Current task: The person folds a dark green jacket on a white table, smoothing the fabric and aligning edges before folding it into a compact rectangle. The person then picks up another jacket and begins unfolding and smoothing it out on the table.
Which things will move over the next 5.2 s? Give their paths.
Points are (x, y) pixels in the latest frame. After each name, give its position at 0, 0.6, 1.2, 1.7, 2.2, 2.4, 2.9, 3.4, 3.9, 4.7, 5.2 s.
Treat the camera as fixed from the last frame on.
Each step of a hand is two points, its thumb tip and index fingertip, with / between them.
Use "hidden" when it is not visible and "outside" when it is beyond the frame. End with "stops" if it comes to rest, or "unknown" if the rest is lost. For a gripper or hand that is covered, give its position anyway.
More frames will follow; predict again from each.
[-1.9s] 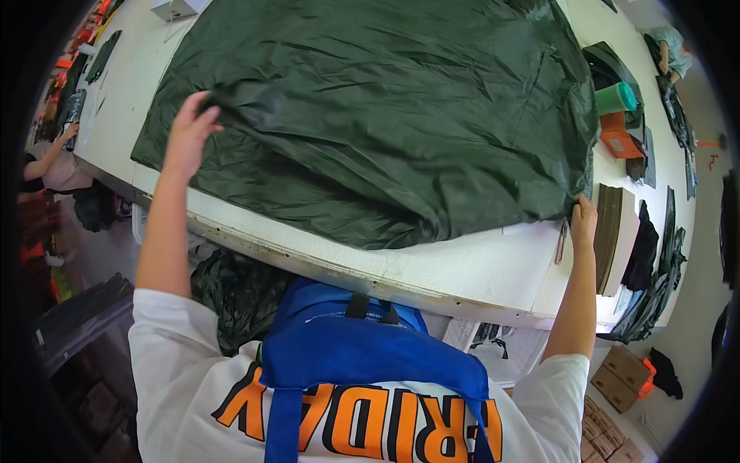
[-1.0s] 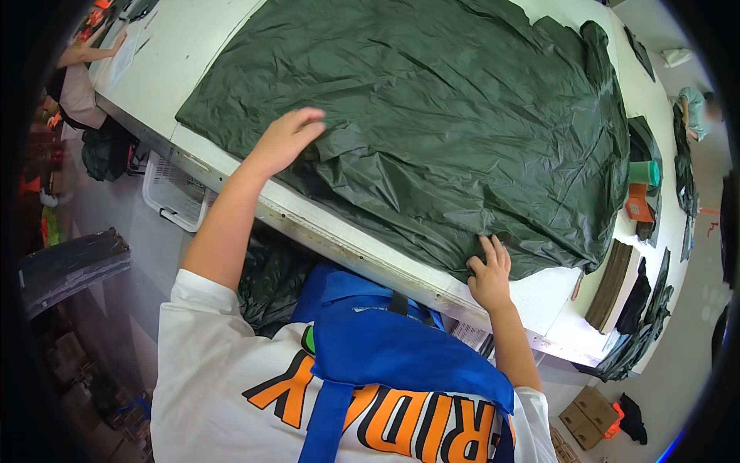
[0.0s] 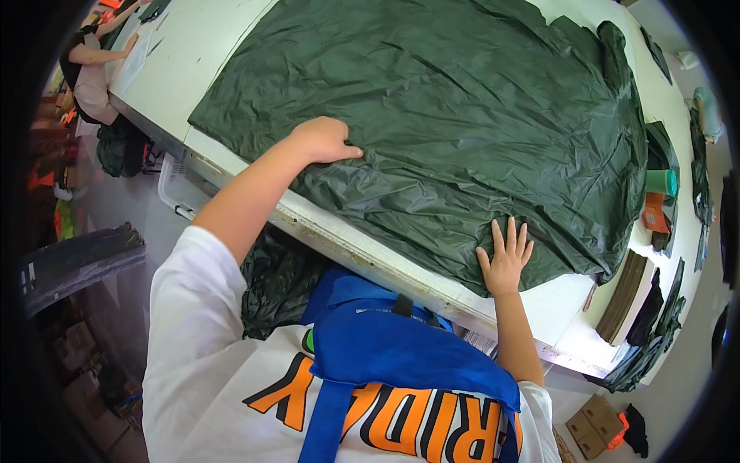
dark green jacket: (439, 133) (440, 136) (428, 135) (423, 149) (448, 126) (460, 131) (473, 161) (417, 159) (394, 148) (465, 165) (483, 177)
left hand: (352, 154)/(337, 143) (318, 173)/(322, 159) (241, 151)/(224, 160) (210, 182)/(207, 174) (422, 112)/(420, 78) (422, 131)/(416, 121) (414, 153)/(398, 145) (436, 191)/(443, 168) (313, 132)/(313, 103) (382, 94)/(389, 65) (560, 188)/(571, 164)
right hand: (479, 249)/(496, 223) (533, 236)/(555, 226) (499, 308)/(509, 289) (532, 316)/(534, 310) (574, 174)/(581, 175) (609, 225)/(613, 217) (610, 307)/(606, 294) (516, 228)/(527, 205) (518, 231)/(530, 208) (597, 152)/(610, 143) (661, 130)/(658, 123)

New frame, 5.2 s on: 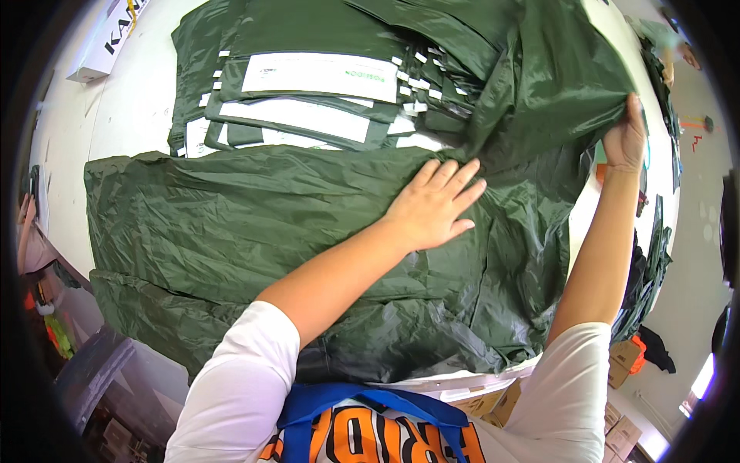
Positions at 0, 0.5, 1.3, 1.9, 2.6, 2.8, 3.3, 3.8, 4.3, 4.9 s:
dark green jacket: (347, 249) (348, 266) (347, 277) (259, 287) (215, 353) (221, 348) (273, 268) (252, 266) (257, 260) (249, 326)
left hand: (469, 222)/(482, 183) (403, 308)/(409, 288) (428, 166)/(433, 119) (189, 241)/(182, 231) (211, 332)/(190, 295) (200, 311)/(186, 293) (175, 232)/(174, 225) (160, 199)/(163, 206) (182, 167)/(180, 150) (184, 352)/(177, 351)
right hand: (631, 93)/(624, 79) (455, 298)/(472, 250) (521, 307)/(532, 270) (382, 252)/(393, 216) (264, 349)/(261, 326) (278, 336)/(274, 337) (419, 191)/(440, 156) (412, 188)/(416, 150) (445, 174)/(448, 144) (441, 380)/(438, 380)

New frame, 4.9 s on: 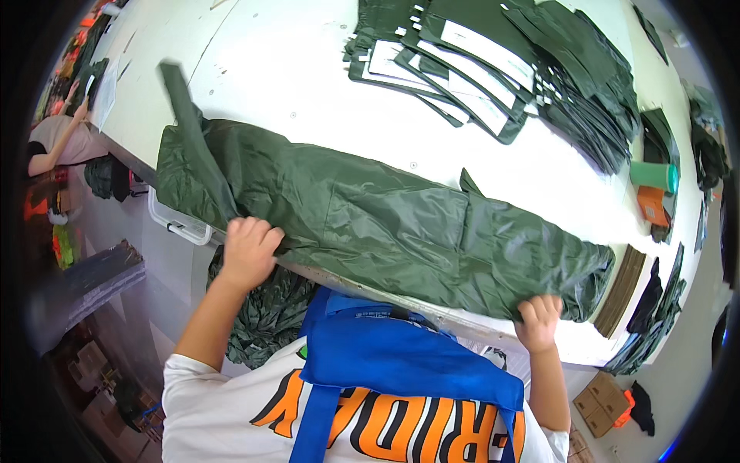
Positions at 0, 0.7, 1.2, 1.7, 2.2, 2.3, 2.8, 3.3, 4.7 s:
dark green jacket: (382, 226) (443, 235) (431, 230) (412, 228) (411, 218) (410, 217) (416, 225) (354, 199) (296, 177)
left hand: (277, 249)/(274, 242) (318, 248)/(350, 228) (323, 246)/(355, 223) (330, 250)/(358, 226) (493, 193)/(495, 175) (484, 193)/(489, 175) (417, 206)/(437, 198) (335, 228)/(329, 193) (171, 172)/(164, 179)
right hand: (522, 315)/(523, 312) (597, 264)/(603, 243) (605, 262)/(606, 252) (450, 230)/(466, 207) (538, 199)/(542, 197) (539, 205)/(543, 213) (428, 245)/(445, 206) (426, 230)/(441, 193) (439, 231)/(456, 196)

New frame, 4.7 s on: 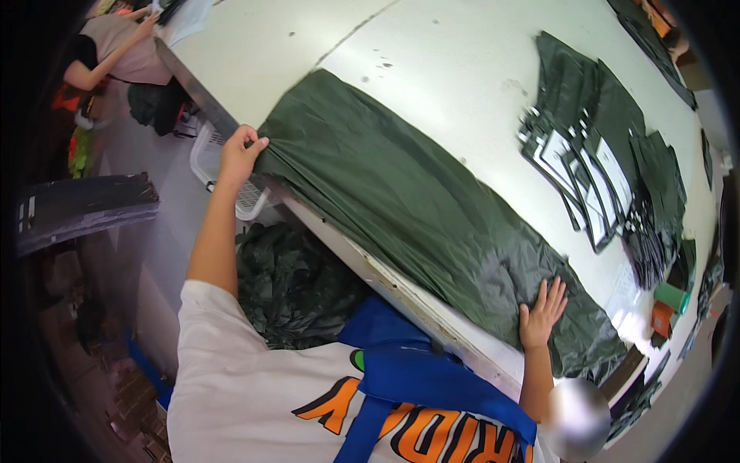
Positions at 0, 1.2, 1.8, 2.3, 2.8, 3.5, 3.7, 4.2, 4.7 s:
dark green jacket: (434, 220) (634, 337) (574, 331) (571, 335) (572, 326) (557, 307) stops
left hand: (265, 142)/(254, 146) (623, 406)/(641, 392) (507, 351)/(553, 333) (469, 306)/(513, 307) (518, 319)/(544, 293) (524, 302)/(543, 273) (525, 300)/(543, 271) (542, 268)/(558, 235) (531, 331)/(558, 304)
right hand: (522, 304)/(546, 281) (461, 313)/(478, 289) (469, 326)/(480, 296) (585, 382)/(588, 371) (600, 371)/(603, 364) (604, 320)/(618, 310) (603, 320)/(618, 310) (606, 322)/(621, 313) (594, 331)/(611, 323)

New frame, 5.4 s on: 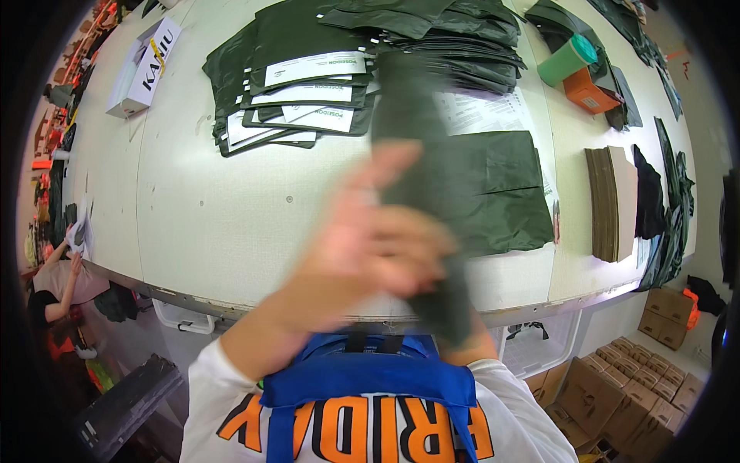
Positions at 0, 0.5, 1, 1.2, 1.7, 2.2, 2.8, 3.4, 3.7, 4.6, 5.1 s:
dark green jacket: (457, 197) (479, 202) (459, 214) (405, 219) (382, 234) (372, 267) (369, 251) (365, 265) (343, 268) (354, 259) (351, 259)
left hand: (384, 280)/(386, 164) (424, 225)/(390, 184) (368, 215)/(392, 228) (314, 245)/(368, 238) (355, 284)/(354, 257) (340, 305)/(359, 306) (308, 260)/(339, 257) (320, 313)/(340, 320) (334, 310)/(314, 287) (349, 316)/(362, 306) (327, 293)/(311, 269)
right hand: (402, 196)/(403, 175) (461, 244)/(448, 231) (536, 213)/(521, 218) (467, 271)/(448, 268) (482, 235)/(460, 232) (431, 294)/(422, 282) (439, 244)/(431, 232) (337, 235)/(349, 200) (376, 271)/(362, 245) (392, 314)/(379, 315) (381, 302)/(369, 298)

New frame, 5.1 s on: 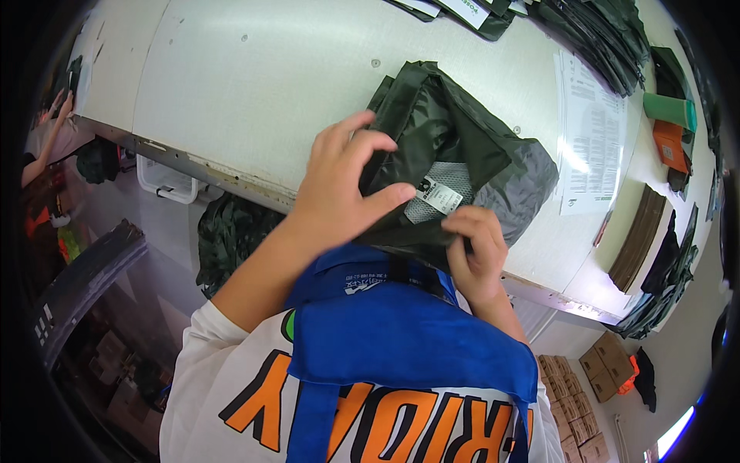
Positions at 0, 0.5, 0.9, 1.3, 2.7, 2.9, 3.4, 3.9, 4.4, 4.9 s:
dark green jacket: (449, 164) (462, 164) (504, 176) (491, 184) (460, 201) (462, 168) (429, 186) (423, 188) (411, 237) (418, 197)
left hand: (400, 195)/(391, 156) (417, 229)/(390, 184) (435, 188)/(452, 159) (421, 225)/(427, 198) (396, 265)/(415, 179) (414, 179)/(410, 150) (412, 203)/(415, 204) (356, 144)/(340, 91) (358, 213)/(367, 203) outside
right hand: (455, 229)/(451, 220) (476, 176)/(473, 172) (514, 218)/(522, 201) (436, 226)/(457, 185) (475, 253)/(494, 204) (492, 199)/(507, 168) (400, 256)/(447, 178) (435, 233)/(443, 174) (440, 266)/(450, 200) (452, 246)/(461, 205)

